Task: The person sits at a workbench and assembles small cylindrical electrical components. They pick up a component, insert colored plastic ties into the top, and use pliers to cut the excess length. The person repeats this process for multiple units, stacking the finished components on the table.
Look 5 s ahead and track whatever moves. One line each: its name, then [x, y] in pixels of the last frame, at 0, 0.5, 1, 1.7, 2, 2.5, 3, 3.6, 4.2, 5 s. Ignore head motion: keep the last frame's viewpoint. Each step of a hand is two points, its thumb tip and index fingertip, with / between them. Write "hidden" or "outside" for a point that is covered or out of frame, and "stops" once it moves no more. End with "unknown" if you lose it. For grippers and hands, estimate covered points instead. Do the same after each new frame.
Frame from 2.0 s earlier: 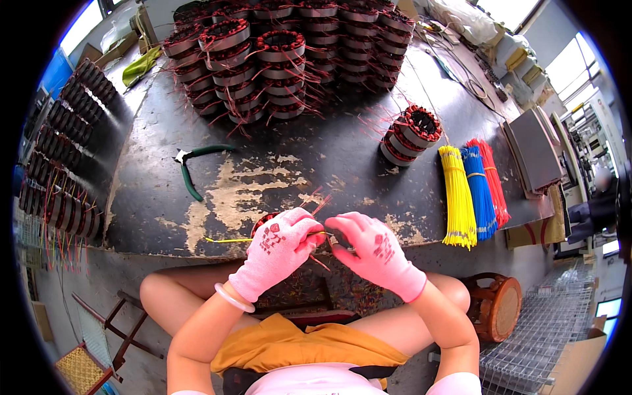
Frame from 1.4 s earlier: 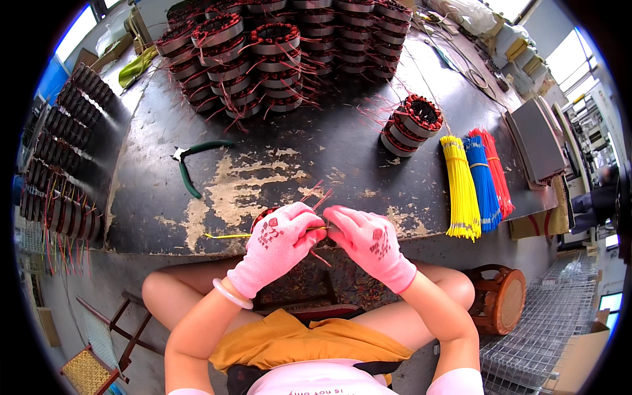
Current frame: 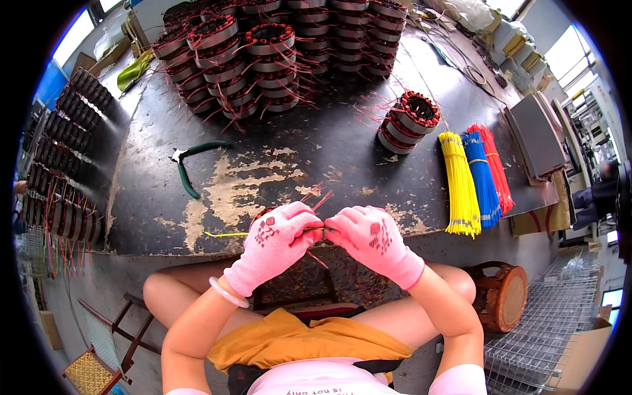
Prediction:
copper-wound stator ring: [265, 217] [265, 218] [266, 218] [265, 217] [265, 218] [281, 232] [270, 237] [273, 235] [275, 234] [278, 229]
yellow lead wire: [246, 234] [246, 236] [247, 234] [247, 234] [248, 234] [241, 229] [256, 224] stops
left hand: [311, 235]/[315, 226] [316, 235]/[317, 228] [311, 235]/[316, 227] [312, 234]/[314, 228] [311, 234]/[314, 226] [294, 216]/[297, 202] [287, 209]/[288, 197] [290, 211]/[288, 196] [290, 210]/[289, 197] [314, 224]/[310, 190]
right hand: [330, 233]/[331, 223] [328, 232]/[327, 229] [338, 240]/[339, 227] [333, 236]/[332, 222] [343, 222]/[348, 219] [314, 223]/[328, 225] [492, 214]/[497, 220] [491, 214]/[494, 215] [495, 207]/[495, 209] [469, 233]/[476, 233]

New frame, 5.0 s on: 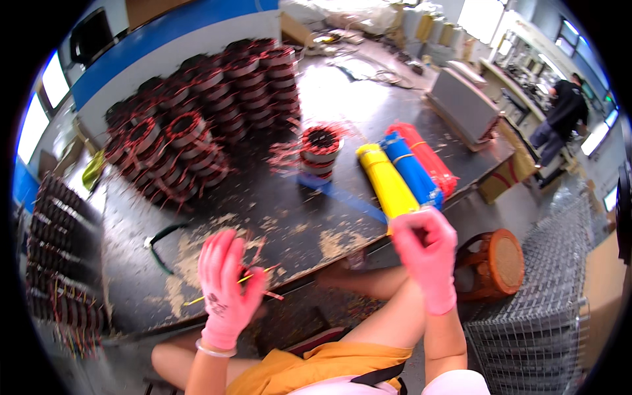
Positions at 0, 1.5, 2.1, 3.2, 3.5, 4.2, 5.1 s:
blue lead wire: [348, 199] [208, 292] [215, 292] stops
left hand: [258, 269]/[242, 243] [261, 270]/[259, 264] [271, 275]/[268, 267] [271, 276]/[270, 270] [270, 274]/[270, 269] [271, 275]/[270, 269] [268, 279]/[268, 272]
right hand: [393, 230]/[400, 227] [275, 261]/[271, 256] [284, 269]/[277, 249] [280, 269]/[282, 259] [281, 265]/[283, 275] [279, 264]/[279, 254] [304, 281]/[303, 264]

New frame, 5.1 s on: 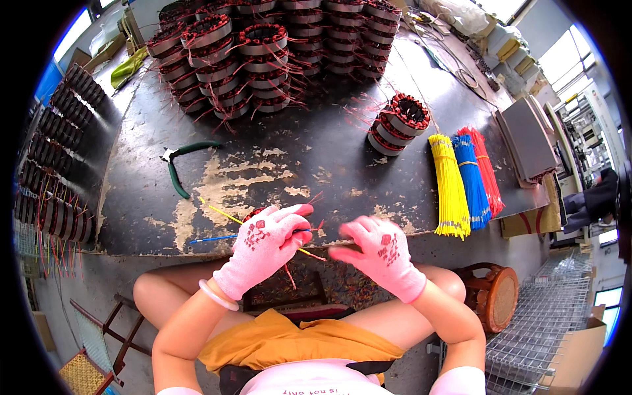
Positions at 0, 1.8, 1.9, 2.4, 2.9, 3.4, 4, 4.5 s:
copper-wound stator ring: [265, 224] [271, 238] [273, 237] [270, 236] [269, 231] [270, 231] [272, 231] hidden
blue lead wire: [238, 236] [272, 227] [274, 226] [234, 231] stops
red lead wire: hidden hidden hidden hidden hidden [483, 171] [496, 180] [235, 230]
left hand: [301, 237]/[302, 230] [276, 223]/[283, 210] [276, 222]/[284, 208] [282, 216]/[283, 199] [279, 215]/[279, 197] unknown
right hand: [337, 251]/[343, 233] [302, 225]/[312, 230] [302, 224]/[312, 229] [493, 212]/[490, 221] [490, 207]/[486, 215] [492, 204]/[490, 213] [511, 215]/[508, 217] [400, 283]/[410, 279]

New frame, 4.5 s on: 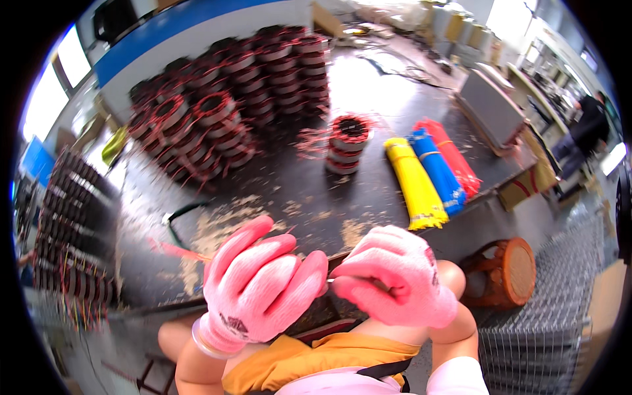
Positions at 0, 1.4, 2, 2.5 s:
red lead wire: [204, 259] [234, 282] [228, 278] [226, 278]
left hand: [314, 274]/[314, 260] [262, 249]/[258, 229] [263, 249]/[264, 231] [265, 251]/[268, 237]
right hand: [341, 277]/[345, 272] [278, 245]/[275, 239] [287, 243]/[283, 239] [289, 257]/[289, 250]

